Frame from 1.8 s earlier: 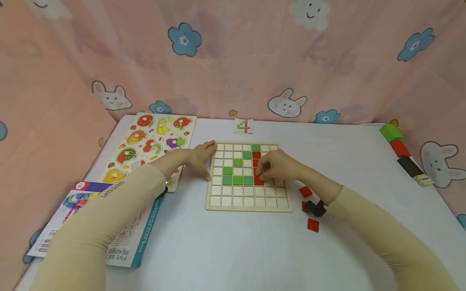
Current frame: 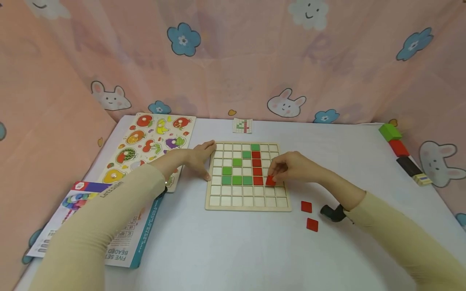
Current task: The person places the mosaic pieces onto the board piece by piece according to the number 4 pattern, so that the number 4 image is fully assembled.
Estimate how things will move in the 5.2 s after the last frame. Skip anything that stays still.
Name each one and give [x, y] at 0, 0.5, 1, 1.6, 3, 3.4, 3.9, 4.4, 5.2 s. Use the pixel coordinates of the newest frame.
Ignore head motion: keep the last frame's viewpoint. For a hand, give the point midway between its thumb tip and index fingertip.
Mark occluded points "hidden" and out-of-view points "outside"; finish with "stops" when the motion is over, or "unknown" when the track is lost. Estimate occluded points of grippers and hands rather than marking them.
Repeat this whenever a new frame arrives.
red square mosaic tile: [270, 181] [259, 191] stops
red square mosaic tile: [307, 207] [307, 207] [307, 207] [305, 206] [260, 202] stops
red square mosaic tile: [312, 225] [312, 225] [312, 225] [312, 225] [312, 225] [312, 225] [312, 225] [310, 217] [270, 178]
right hand: [273, 179] [261, 188] [276, 189] [304, 208] [262, 200] [287, 206] [312, 227] [311, 218] [270, 177]

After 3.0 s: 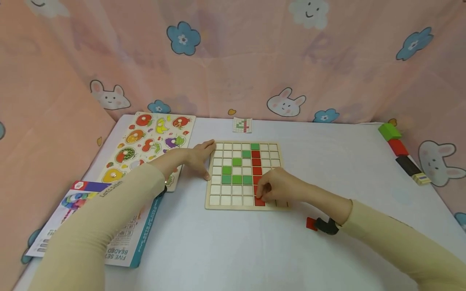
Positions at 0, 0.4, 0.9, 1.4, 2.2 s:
red square mosaic tile: [311, 224] [311, 224] [311, 224] [310, 216] [270, 177]
right hand: [262, 200] [287, 206] [311, 226] [310, 217] [270, 176]

